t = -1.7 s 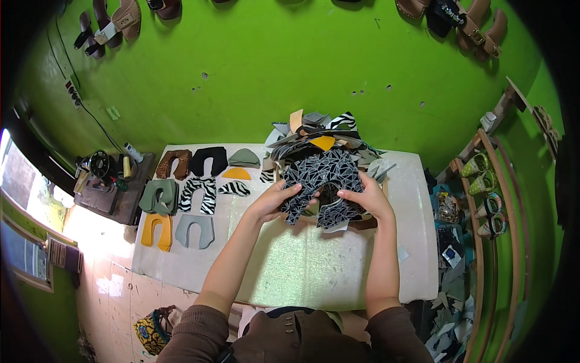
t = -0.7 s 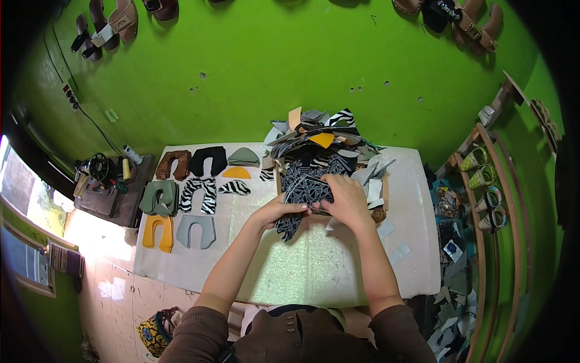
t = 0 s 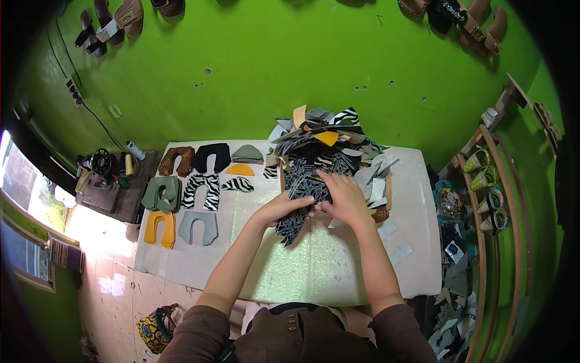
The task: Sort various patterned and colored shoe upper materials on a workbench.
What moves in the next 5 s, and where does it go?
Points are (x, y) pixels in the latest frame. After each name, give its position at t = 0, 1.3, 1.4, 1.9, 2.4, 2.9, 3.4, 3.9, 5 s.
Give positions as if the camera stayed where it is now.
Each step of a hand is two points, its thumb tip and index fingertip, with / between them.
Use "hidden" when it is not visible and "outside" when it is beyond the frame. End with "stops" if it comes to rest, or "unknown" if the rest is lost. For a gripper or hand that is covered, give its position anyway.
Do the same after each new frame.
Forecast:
black-gray web-patterned shoe upper stack: (306, 192) (300, 207) (298, 208) (262, 208) (252, 218) (252, 222) (252, 205) stops
left hand: (306, 190)/(317, 197) (301, 215)/(306, 213) (296, 215)/(301, 213) (247, 214)/(255, 209) (236, 227)/(238, 222) (237, 229)/(236, 220) (237, 215)/(233, 200) (238, 218)/(234, 202) (245, 220)/(245, 206)
right hand: (326, 202)/(322, 172) (320, 216)/(318, 207) (321, 218)/(318, 209) (288, 215)/(286, 202) (272, 225)/(278, 216) (273, 230)/(281, 220) (274, 214)/(283, 200) (277, 212)/(284, 200) (263, 218)/(259, 205)

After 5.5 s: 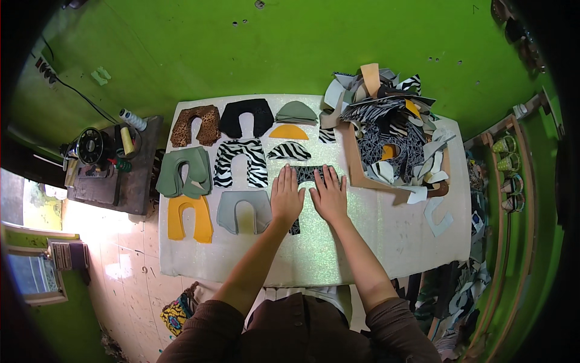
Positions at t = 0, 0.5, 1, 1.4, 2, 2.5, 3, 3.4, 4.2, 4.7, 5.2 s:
black-gray web-patterned shoe upper stack: (391, 140) (391, 140) (391, 140) (391, 140) (392, 145) (405, 155) (418, 143) (424, 143) (397, 142) (379, 139) (317, 202)
left hand: (303, 189)/(293, 170) (299, 190)/(289, 172) (336, 196)/(331, 177) (383, 174)/(381, 157) (378, 166)/(375, 153) (385, 164)/(373, 142) (395, 155)/(382, 139) (405, 156)/(395, 149) (381, 139)/(380, 136) (344, 168)/(353, 162) (290, 211)/(300, 211)
right hand: (313, 189)/(316, 172) (313, 190)/(315, 173) (356, 205)/(353, 195) (411, 160)/(414, 151) (402, 159)/(407, 157) (421, 181)/(416, 170) (439, 157)/(435, 148) (449, 159)/(448, 148) (403, 171)/(398, 159) (402, 172)/(395, 165) (335, 216)/(329, 209)

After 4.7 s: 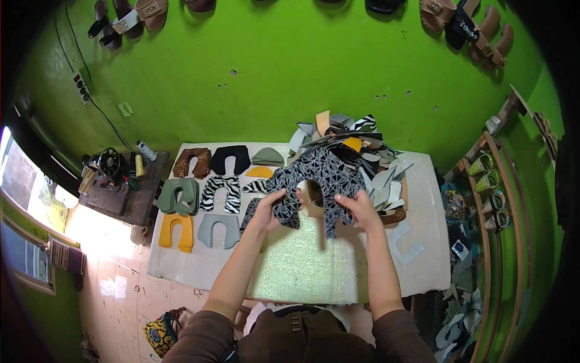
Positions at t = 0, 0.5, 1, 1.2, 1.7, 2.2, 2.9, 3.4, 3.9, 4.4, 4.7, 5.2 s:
black-gray web-patterned shoe upper stack: (314, 168) (279, 227) (277, 209) (275, 209) (275, 209) (274, 207) (274, 208) (266, 208) stops
black-gray web-patterned shoe upper stack: hidden (339, 175) (339, 175) (339, 175) (339, 175) (339, 175) (339, 175) (339, 175) (339, 175) (343, 175) (363, 169) (351, 177)
left hand: (285, 191)/(295, 188) (256, 233)/(265, 235) (258, 222)/(253, 217) (255, 224)/(251, 218) (252, 224)/(248, 216) (266, 224)/(262, 208) (267, 225)/(263, 210) (289, 207)/(290, 192) (329, 199)/(329, 191) (335, 197)/(334, 192) (338, 180)/(336, 173) (335, 180)/(332, 168)
right hand: (339, 195)/(335, 191) (293, 239)/(291, 235) (292, 220)/(296, 212) (291, 220)/(296, 212) (295, 220)/(301, 212) (286, 224)/(292, 206) (282, 225)/(285, 211) (319, 202)/(318, 199) (358, 183)/(367, 175) (357, 187)/(360, 184) (377, 174)/(379, 168) (369, 175)/(367, 167)

